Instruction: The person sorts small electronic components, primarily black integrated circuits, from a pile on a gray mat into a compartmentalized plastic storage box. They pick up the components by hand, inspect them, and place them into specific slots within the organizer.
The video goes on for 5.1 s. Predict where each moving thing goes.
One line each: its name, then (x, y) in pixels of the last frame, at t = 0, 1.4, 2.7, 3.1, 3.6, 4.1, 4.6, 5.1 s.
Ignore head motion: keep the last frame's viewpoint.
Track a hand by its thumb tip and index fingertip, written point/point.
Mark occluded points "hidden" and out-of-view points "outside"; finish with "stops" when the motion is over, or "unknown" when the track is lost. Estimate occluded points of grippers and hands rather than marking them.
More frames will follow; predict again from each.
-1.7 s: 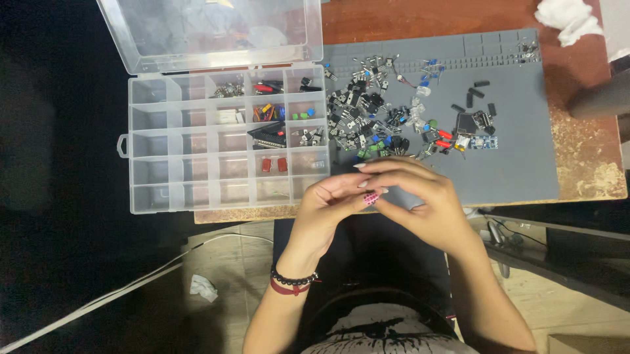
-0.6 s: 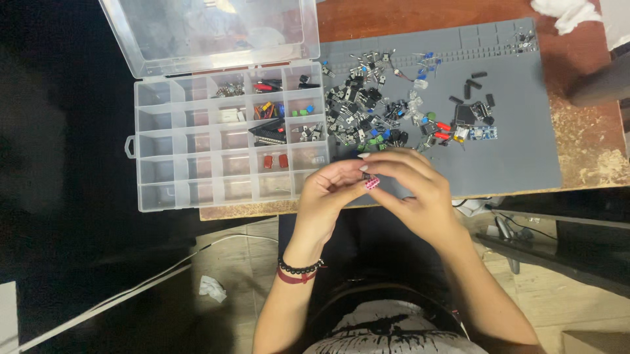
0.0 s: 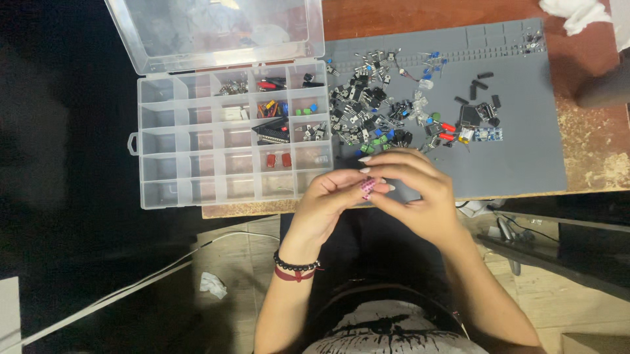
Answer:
black integrated circuit chip: (371, 182) (401, 147) (384, 160) (384, 161) (382, 165) (388, 172) (382, 163) (398, 168)
left hand: (374, 186)/(378, 173) (353, 165)/(370, 151) (379, 168)/(383, 161) (378, 169)/(380, 163) (375, 165)/(385, 158) (377, 170)/(384, 161) (375, 173)/(375, 167) (388, 179)/(386, 173)
right hand: (365, 192)/(367, 173) (406, 153)/(394, 171) (393, 160)/(379, 190) (388, 169)/(369, 197) (389, 170)/(368, 196) (403, 164)/(388, 199) (389, 167)/(382, 186) (405, 166)/(397, 194)

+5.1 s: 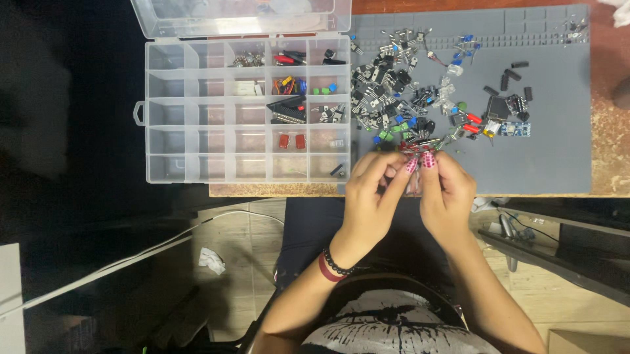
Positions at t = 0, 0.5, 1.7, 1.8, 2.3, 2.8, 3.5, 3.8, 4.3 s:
black integrated circuit chip: (419, 157) (403, 164) hidden hidden hidden (316, 170) stops
black integrated circuit chip: (490, 90) (490, 90) (490, 90) (490, 90) (490, 90) (467, 105) (433, 125) (416, 136) (412, 144)
left hand: (409, 168)/(407, 162) (389, 165)/(394, 167) (309, 160)/(315, 187) (311, 160)/(316, 191) (359, 153)/(356, 181) (400, 156)/(391, 183) (409, 162)/(403, 136) (412, 154)/(406, 118) (418, 155)/(416, 126)
right hand: (426, 156)/(414, 184) (408, 167)/(410, 157) (333, 173)/(327, 170) (335, 174)/(329, 172) (440, 119)/(443, 108) (487, 93)/(499, 91) (467, 106)/(479, 103) (422, 132)/(423, 122) (418, 141)/(415, 128)

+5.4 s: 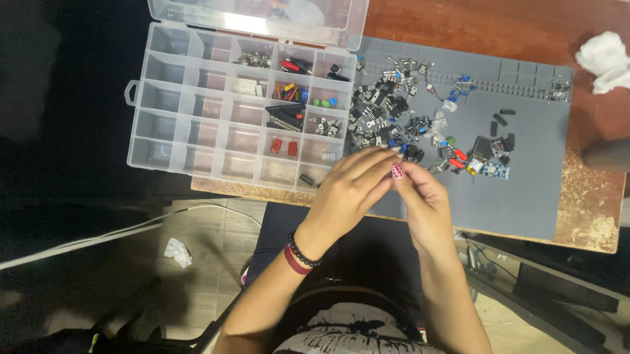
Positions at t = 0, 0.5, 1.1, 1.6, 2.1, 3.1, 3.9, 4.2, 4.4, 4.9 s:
black integrated circuit chip: hidden (382, 177) hidden hidden hidden hidden (406, 170) (397, 155) (385, 157) (388, 171)
left hand: (397, 180)/(399, 159) (385, 180)/(394, 165) (388, 184)/(389, 168) (386, 183)/(395, 168) (383, 180)/(391, 164) (395, 178)/(398, 160) (399, 180)/(407, 163) (383, 156)/(389, 146) (379, 151)/(386, 142) (387, 164)/(397, 157)
right hand: (400, 171)/(389, 164) (393, 172)/(373, 174) (385, 175)/(380, 171) (383, 181)/(385, 175) (391, 174)/(379, 168) (390, 175)/(386, 165) (416, 169)/(391, 166) (411, 167)/(392, 177) (395, 174)/(417, 155) (379, 180)/(390, 155)

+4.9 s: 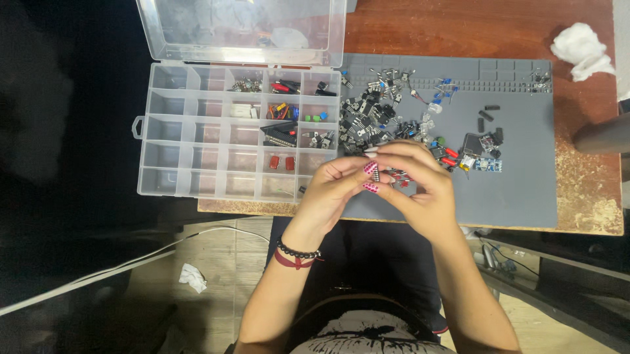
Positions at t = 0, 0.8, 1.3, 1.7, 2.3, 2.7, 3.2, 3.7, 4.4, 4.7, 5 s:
left hand: (374, 168)/(383, 161) (394, 193)/(393, 180) (391, 192)/(381, 187) (392, 193)/(387, 183) (387, 194)/(388, 179) (383, 188)/(391, 171) (382, 192)/(383, 166) (383, 196)/(380, 169) (378, 185)/(382, 164) (382, 193)/(380, 162) (384, 182)/(372, 153)
right hand: (367, 183)/(373, 159) (376, 189)/(380, 175) (373, 187)/(376, 179) (376, 187)/(380, 183) (371, 192)/(378, 185) (379, 189)/(392, 168) (374, 189)/(386, 169) (376, 187)/(385, 169) (370, 185)/(380, 165) (375, 185)/(383, 170) (376, 183)/(383, 168)

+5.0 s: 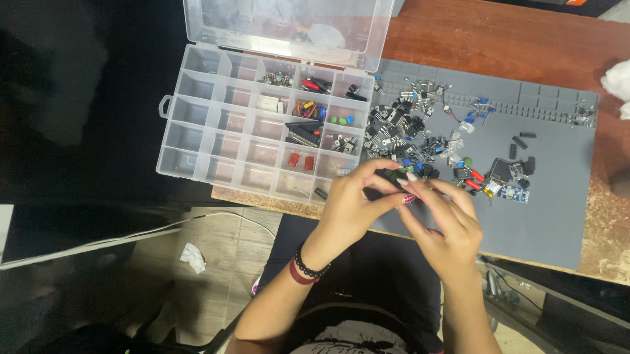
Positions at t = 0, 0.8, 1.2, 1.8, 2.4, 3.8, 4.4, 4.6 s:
left hand: (409, 198)/(401, 166) (401, 204)/(406, 172) (406, 197)/(395, 160) (403, 193)/(398, 158) (411, 204)/(418, 172) (397, 210)/(399, 179) (402, 220)/(407, 188) (398, 218)/(405, 190)
right hand: (400, 198)/(411, 184) (390, 205)/(403, 191) (402, 193)/(409, 180) (401, 191)/(406, 181) (398, 204)/(410, 191) (389, 205)/(395, 201) (392, 207)/(398, 201) (387, 209)/(391, 206)

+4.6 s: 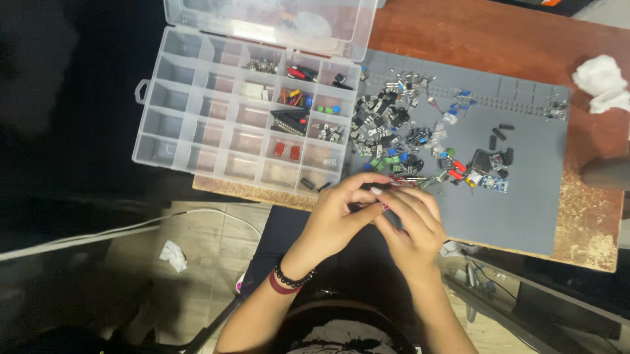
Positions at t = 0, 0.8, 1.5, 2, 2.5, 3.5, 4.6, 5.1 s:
black integrated circuit chip: (492, 143) (492, 143) (492, 143) (492, 143) hidden hidden (403, 179) (386, 170)
left hand: (383, 207)/(390, 179) (364, 202)/(365, 168) (318, 177)/(326, 163) (322, 194)/(318, 182) (337, 185)/(339, 171) (402, 176)/(415, 161) (401, 182)/(401, 171) (384, 169)/(386, 160)
right hand: (373, 198)/(377, 196) (384, 178)/(387, 171) (362, 175)/(367, 160) (432, 165)/(437, 160) (485, 145)/(511, 143) (411, 174)/(405, 172) (419, 180)/(394, 199) (404, 187)/(414, 195)

